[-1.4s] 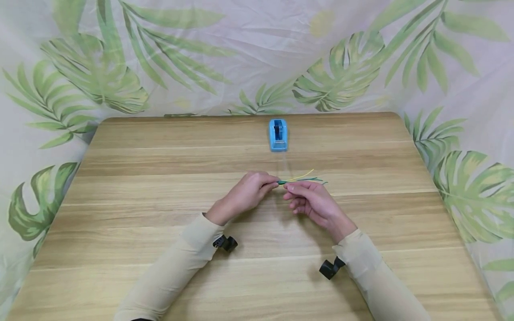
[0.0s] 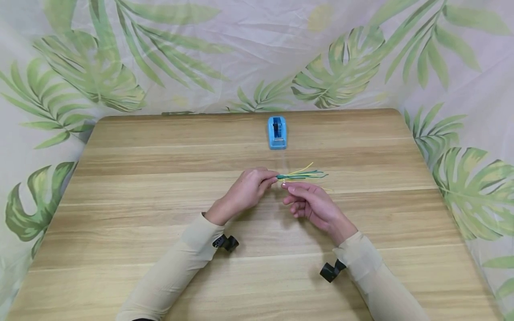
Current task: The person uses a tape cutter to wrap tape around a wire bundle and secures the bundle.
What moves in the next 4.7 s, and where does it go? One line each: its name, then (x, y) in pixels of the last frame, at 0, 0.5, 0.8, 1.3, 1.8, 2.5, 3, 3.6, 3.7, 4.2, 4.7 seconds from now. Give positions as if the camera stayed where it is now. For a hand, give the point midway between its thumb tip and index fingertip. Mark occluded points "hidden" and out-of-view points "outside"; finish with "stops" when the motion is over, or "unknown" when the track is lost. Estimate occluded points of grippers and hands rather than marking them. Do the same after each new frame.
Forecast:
right hand: (275, 188) (274, 188) (274, 196) (275, 185) (274, 184) (275, 186) (273, 182) (288, 174) (295, 171) (309, 155) (279, 170)

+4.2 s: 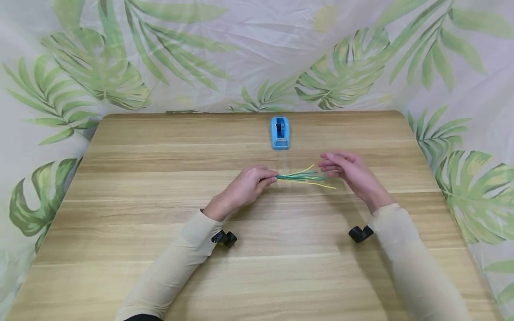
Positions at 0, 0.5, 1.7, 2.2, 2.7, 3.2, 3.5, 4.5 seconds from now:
right hand: (312, 155) (282, 170) (285, 180) stops

